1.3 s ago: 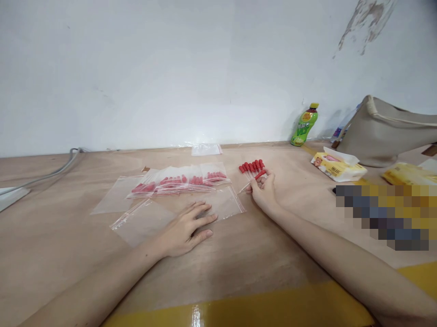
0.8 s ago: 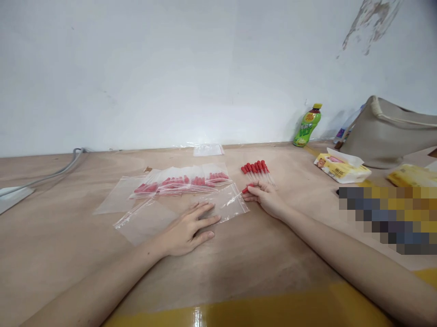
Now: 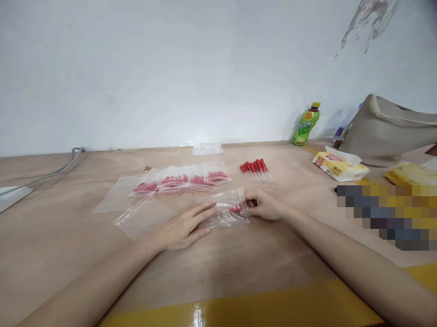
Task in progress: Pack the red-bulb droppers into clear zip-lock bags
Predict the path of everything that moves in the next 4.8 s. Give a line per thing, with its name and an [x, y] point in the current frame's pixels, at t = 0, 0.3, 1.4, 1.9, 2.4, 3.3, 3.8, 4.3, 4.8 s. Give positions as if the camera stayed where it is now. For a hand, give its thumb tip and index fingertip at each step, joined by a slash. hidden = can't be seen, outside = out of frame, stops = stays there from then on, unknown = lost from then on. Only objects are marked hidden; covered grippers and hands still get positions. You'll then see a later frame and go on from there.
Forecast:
red-bulb dropper: [247, 174] [247, 174] [242, 173] [261, 190] [255, 193] [232, 210] [224, 214] stops
left hand: [208, 229]/[220, 211] [207, 222]/[215, 208] [207, 223]/[217, 213] [207, 223]/[217, 212] [208, 223]/[216, 209] [208, 223]/[215, 205] [208, 223]/[215, 205] [208, 223]/[207, 218] [207, 222]/[216, 210]
right hand: [239, 216]/[237, 213] [242, 215]/[236, 217] [242, 171]/[244, 173] [256, 187]/[267, 174] [259, 187]/[262, 183] [242, 209]/[243, 212] [238, 206]/[236, 210] [243, 202]/[245, 198] [250, 170]/[253, 174]

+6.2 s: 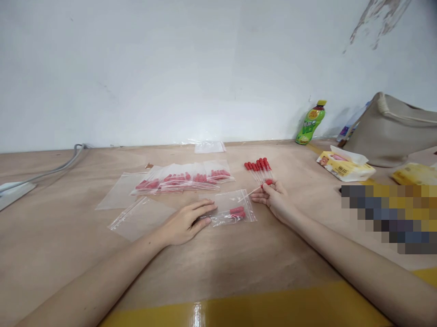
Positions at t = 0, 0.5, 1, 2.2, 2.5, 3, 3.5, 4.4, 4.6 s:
red-bulb dropper: [255, 190] [235, 205] [230, 208] [226, 209] stops
red-bulb dropper: hidden hidden hidden [249, 169] [266, 187] [258, 190] [244, 201] [225, 205] [224, 206]
right hand: [260, 183]/[265, 183] [250, 204]/[244, 204] [244, 204]/[245, 207] [247, 168]/[248, 168] [262, 182]/[273, 172] [257, 185]/[267, 182] [252, 204]/[248, 201] [241, 199]/[239, 204] [253, 184]/[252, 184]

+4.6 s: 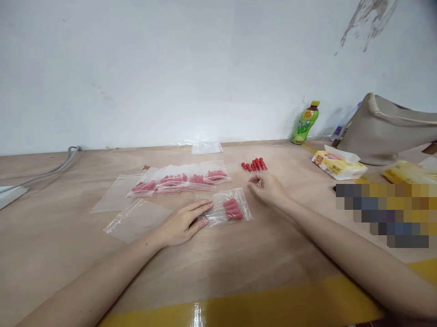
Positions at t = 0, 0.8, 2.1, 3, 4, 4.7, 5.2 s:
red-bulb dropper: [249, 173] [251, 170] [238, 199] [229, 198] [225, 206] stops
right hand: [250, 184]/[249, 184] [249, 168]/[251, 163] [246, 200]/[246, 197] [237, 191]/[236, 193] [238, 204]/[233, 203] [234, 201]/[241, 201] [236, 206]/[237, 208]

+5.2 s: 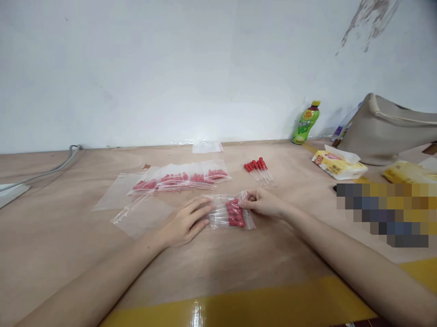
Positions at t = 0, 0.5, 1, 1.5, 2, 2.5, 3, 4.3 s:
clear zip-lock bag: [227, 211] [263, 164] [215, 170] stops
clear zip-lock bag: [143, 216] [145, 223] [215, 224] [218, 220] [222, 215] [222, 215] [223, 213] [225, 207]
red-bulb dropper: hidden hidden hidden hidden [250, 178] [254, 191] [247, 197] [229, 216]
left hand: [206, 220]/[216, 208] [177, 205]/[164, 213] [213, 257]/[227, 252] [214, 227]/[219, 222] [214, 229]/[224, 213] [215, 231]/[224, 214] [216, 230]/[224, 210] [211, 223]/[222, 215]
right hand: [236, 205]/[238, 207] [280, 161]/[277, 157] [227, 168]/[229, 168] [249, 169]/[252, 172] [249, 178]/[251, 177] [250, 188]/[260, 175] [254, 187]/[260, 185] [245, 204]/[254, 216]

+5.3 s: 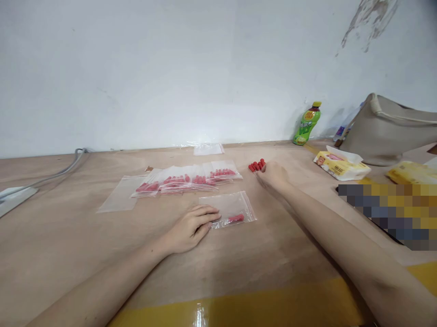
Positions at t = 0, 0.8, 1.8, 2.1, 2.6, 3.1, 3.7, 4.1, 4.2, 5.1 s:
red-bulb dropper: hidden [264, 188] [227, 214] stops
red-bulb dropper: hidden hidden hidden hidden [263, 166] [257, 189] [231, 207] [228, 212] stops
right hand: [258, 172]/[262, 176] [255, 189]/[270, 174] [246, 207]/[242, 206] [264, 171]/[266, 171] [259, 164]/[262, 167] [256, 184]/[265, 178] [245, 203]/[244, 198] [251, 194]/[251, 191] [256, 186]/[257, 185] [256, 175]/[262, 164]

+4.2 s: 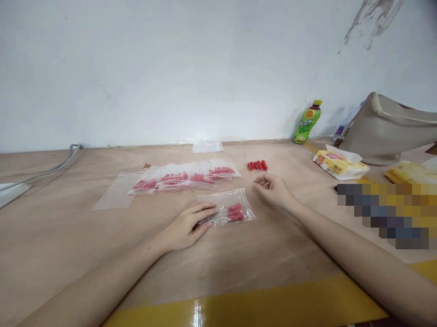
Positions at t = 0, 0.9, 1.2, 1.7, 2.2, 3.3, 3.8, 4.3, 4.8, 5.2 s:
red-bulb dropper: hidden [259, 174] [259, 182] [249, 193] [228, 204] [224, 209] stops
red-bulb dropper: hidden hidden hidden hidden hidden hidden [258, 175] [257, 188] [239, 201] [229, 202]
right hand: [255, 185]/[256, 184] [255, 173]/[261, 162] [252, 184]/[267, 169] [257, 184]/[262, 182] [239, 199]/[244, 200] [252, 168]/[257, 167] [255, 171]/[260, 161] [255, 183]/[264, 175] [249, 206]/[246, 203] [240, 196]/[240, 197]

